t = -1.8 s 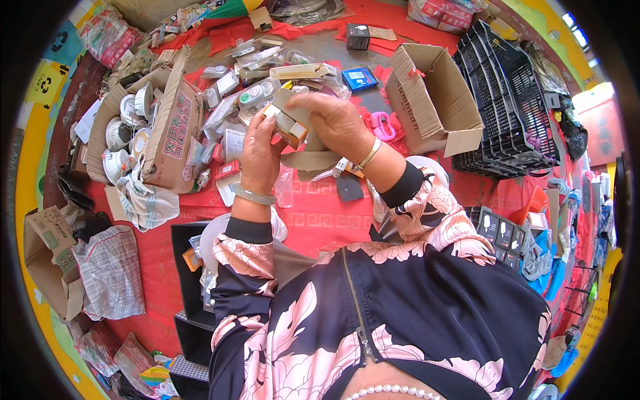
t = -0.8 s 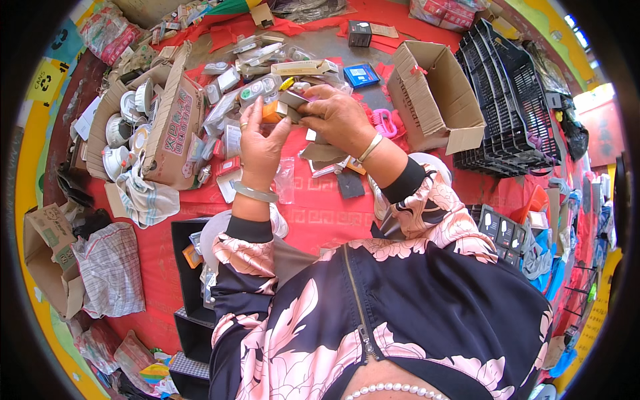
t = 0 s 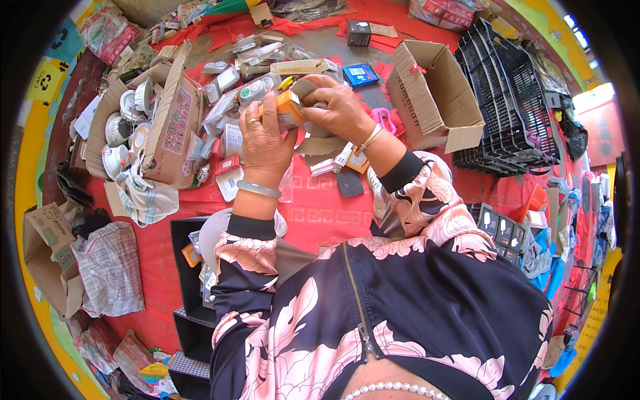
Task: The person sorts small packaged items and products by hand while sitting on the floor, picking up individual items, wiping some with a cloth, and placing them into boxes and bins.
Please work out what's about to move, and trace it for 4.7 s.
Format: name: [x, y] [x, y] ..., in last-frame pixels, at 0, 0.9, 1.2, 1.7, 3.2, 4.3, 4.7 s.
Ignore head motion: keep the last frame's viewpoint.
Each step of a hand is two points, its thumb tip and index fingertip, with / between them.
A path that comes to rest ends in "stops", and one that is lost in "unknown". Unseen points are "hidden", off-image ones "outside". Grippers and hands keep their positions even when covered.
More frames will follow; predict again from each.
small orange product box: [286, 110] [293, 116] [293, 118] [296, 128] [279, 129] [284, 131] [288, 130]
beige wiping cloth: [320, 143] [322, 145] [323, 145] [333, 147] [317, 157] [318, 161] [318, 163]
left hand: [296, 129]/[272, 92] [288, 133]/[275, 96] [290, 136]/[275, 100] [294, 151]/[280, 108] [245, 111]/[283, 111] [253, 111]/[283, 118] [248, 113]/[273, 117]
right hand: [305, 114]/[304, 104] [312, 108]/[309, 97] [312, 106]/[310, 100] [319, 105]/[323, 103] [302, 135]/[296, 119] [308, 138]/[299, 125] [315, 135]/[305, 122]

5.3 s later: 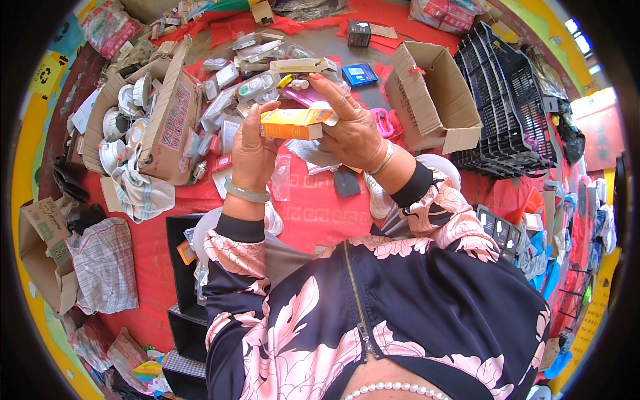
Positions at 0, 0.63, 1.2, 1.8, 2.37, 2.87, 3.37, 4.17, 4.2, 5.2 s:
small orange product box: [291, 124] [235, 127] [288, 167] [290, 164] [288, 165] [288, 165] [288, 163] [272, 132] [278, 124] [276, 113]
gray device in clear plastic tray: hidden [334, 80] [299, 111] [300, 109] [299, 112] [299, 113] [298, 111] [305, 190] [302, 182] [321, 101]
beige wiping cloth: [314, 152] [345, 145] [328, 145] [339, 159] [339, 159] [339, 158] [339, 158] [354, 192] [351, 190] [352, 144]
left hand: [250, 108]/[276, 102] [207, 119]/[228, 107] [274, 115]/[292, 104] [277, 118]/[287, 104] [265, 115]/[285, 107] [264, 116]/[285, 109] [256, 113]/[284, 106] [241, 115]/[266, 108] [245, 113]/[268, 108] [245, 108]/[257, 107]
right hand: [324, 129]/[312, 115] [361, 83]/[347, 83] [329, 120]/[317, 101] [322, 116]/[310, 112] [323, 118]/[310, 111] [323, 122]/[311, 110] [324, 117]/[312, 104] [334, 181]/[316, 173] [332, 175]/[313, 166] [343, 110]/[342, 91]

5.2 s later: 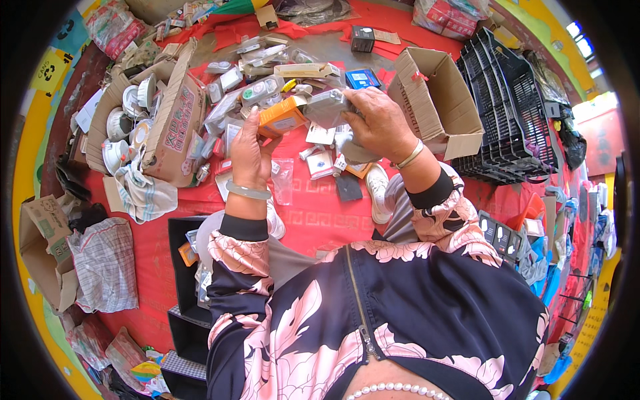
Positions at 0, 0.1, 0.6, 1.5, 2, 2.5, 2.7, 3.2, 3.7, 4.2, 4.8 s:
small orange product box: [281, 117] [282, 119] [290, 124] [274, 119] [270, 135] [287, 147] [284, 142] [285, 140] [282, 142] [276, 132] [271, 134]
gray device in clear plastic tray: [326, 107] [325, 103] [322, 104] [310, 117] [301, 146] [288, 172] [288, 166] [287, 161] [302, 132] [308, 127] [298, 135]
beige wiping cloth: [356, 150] [353, 146] [349, 151] [334, 150] [344, 192] [344, 196] [328, 194] [336, 188] [329, 168] [327, 170] [324, 177]
left hand: [251, 112]/[262, 112] [253, 112]/[265, 112] [263, 116]/[278, 114] [244, 116]/[264, 112] [252, 123]/[277, 117] [268, 129]/[295, 134] [268, 127]/[296, 132] [270, 127]/[294, 131] [264, 131]/[285, 123] [250, 132]/[274, 121] [248, 128]/[270, 121]
right hand: [347, 116]/[346, 97] [348, 113]/[348, 93] [343, 111]/[340, 93] [330, 128]/[324, 102] [317, 145]/[303, 129] [316, 172]/[290, 141] [313, 172]/[286, 137] [321, 164]/[288, 140] [317, 126]/[304, 109] [315, 138]/[307, 113] [315, 144]/[303, 125]

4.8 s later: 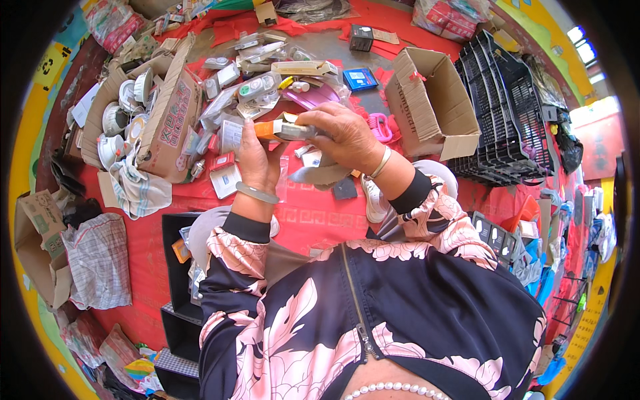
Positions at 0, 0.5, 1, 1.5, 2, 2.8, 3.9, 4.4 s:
small orange product box: [269, 130] [275, 126] [277, 122] [281, 125] [286, 128] [289, 128] [289, 132] [295, 136]
gray device in clear plastic tray: [296, 131] [305, 130] [302, 125] [309, 123] [316, 123] [317, 120] [316, 130] [316, 130]
beige wiping cloth: [321, 174] [325, 179] [326, 171] [334, 161] [342, 165] [331, 153] [349, 173] [341, 175]
left hand: [246, 122]/[268, 117] [246, 116]/[265, 116] [254, 114]/[272, 112] [256, 113]/[276, 110] [252, 114]/[271, 113] [257, 109]/[276, 111] [260, 110]/[282, 110] [265, 119]/[288, 120]
right hand: [313, 141]/[302, 120] [307, 148]/[295, 119] [314, 134]/[308, 113] [322, 119]/[319, 111] [322, 119]/[326, 127] [330, 100]/[328, 107] [326, 128]/[319, 109] [315, 134]/[305, 131]

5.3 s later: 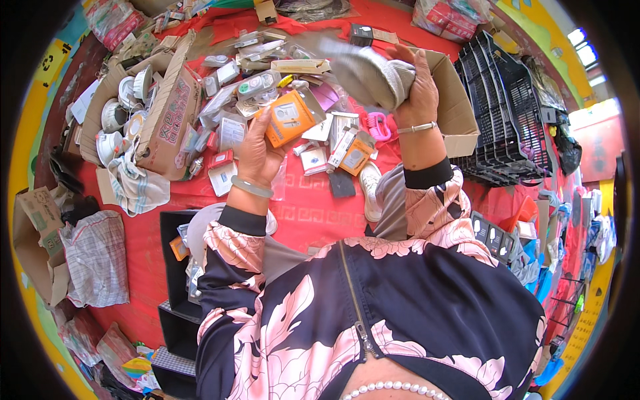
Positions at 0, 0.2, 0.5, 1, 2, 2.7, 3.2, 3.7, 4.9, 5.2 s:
small orange product box: [287, 118] [294, 123] [304, 131] [323, 145] hidden [301, 117] [298, 110] [306, 112] [301, 119] [300, 120]
beige wiping cloth: [372, 78] [278, 117] [272, 135] [306, 99] [311, 104] [327, 110] [323, 152] [329, 145] [324, 153] [329, 150]
left hand: [268, 111]/[280, 103] [266, 116]/[288, 105] [269, 120]/[293, 105] [320, 129]/[329, 120] [299, 117]/[304, 106] [284, 107]/[299, 101] [281, 106]/[291, 100] [288, 107]/[294, 100] [286, 109]/[296, 99] [282, 109]/[288, 96]
right hand: [413, 52]/[389, 51] [309, 113]/[303, 99] [289, 149]/[281, 109] [320, 91]/[324, 90] [315, 102]/[304, 100] [331, 98]/[326, 85] [299, 129]/[309, 104] [321, 114]/[308, 91] [306, 111]/[294, 104] [310, 110]/[302, 101]

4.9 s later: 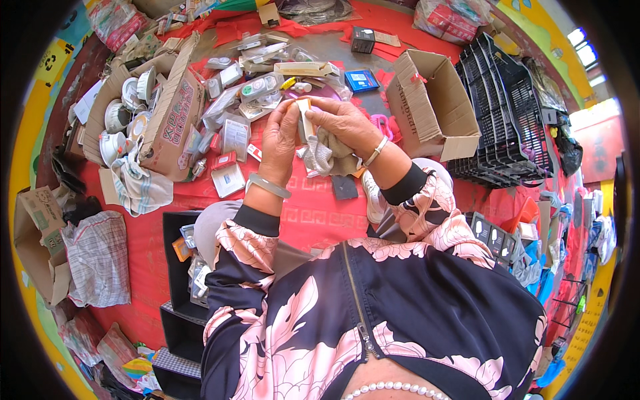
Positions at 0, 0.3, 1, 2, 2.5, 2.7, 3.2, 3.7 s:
beige wiping cloth: [327, 154] [332, 151] [335, 148] [338, 153] [340, 148] [337, 155] [336, 159] [337, 162]
left hand: [290, 110]/[300, 101] [286, 110]/[292, 97] [301, 118]/[293, 99] [316, 126]/[301, 96] [325, 137]/[301, 92] [317, 134]/[296, 91] [321, 138]/[298, 91] [329, 143]/[311, 97]
right hand: [309, 112]/[298, 105] [313, 111]/[305, 102] [319, 106]/[311, 100] [327, 102]/[309, 98] [325, 103]/[311, 94] [321, 121]/[307, 96] [321, 125]/[308, 100] [318, 119]/[309, 94]

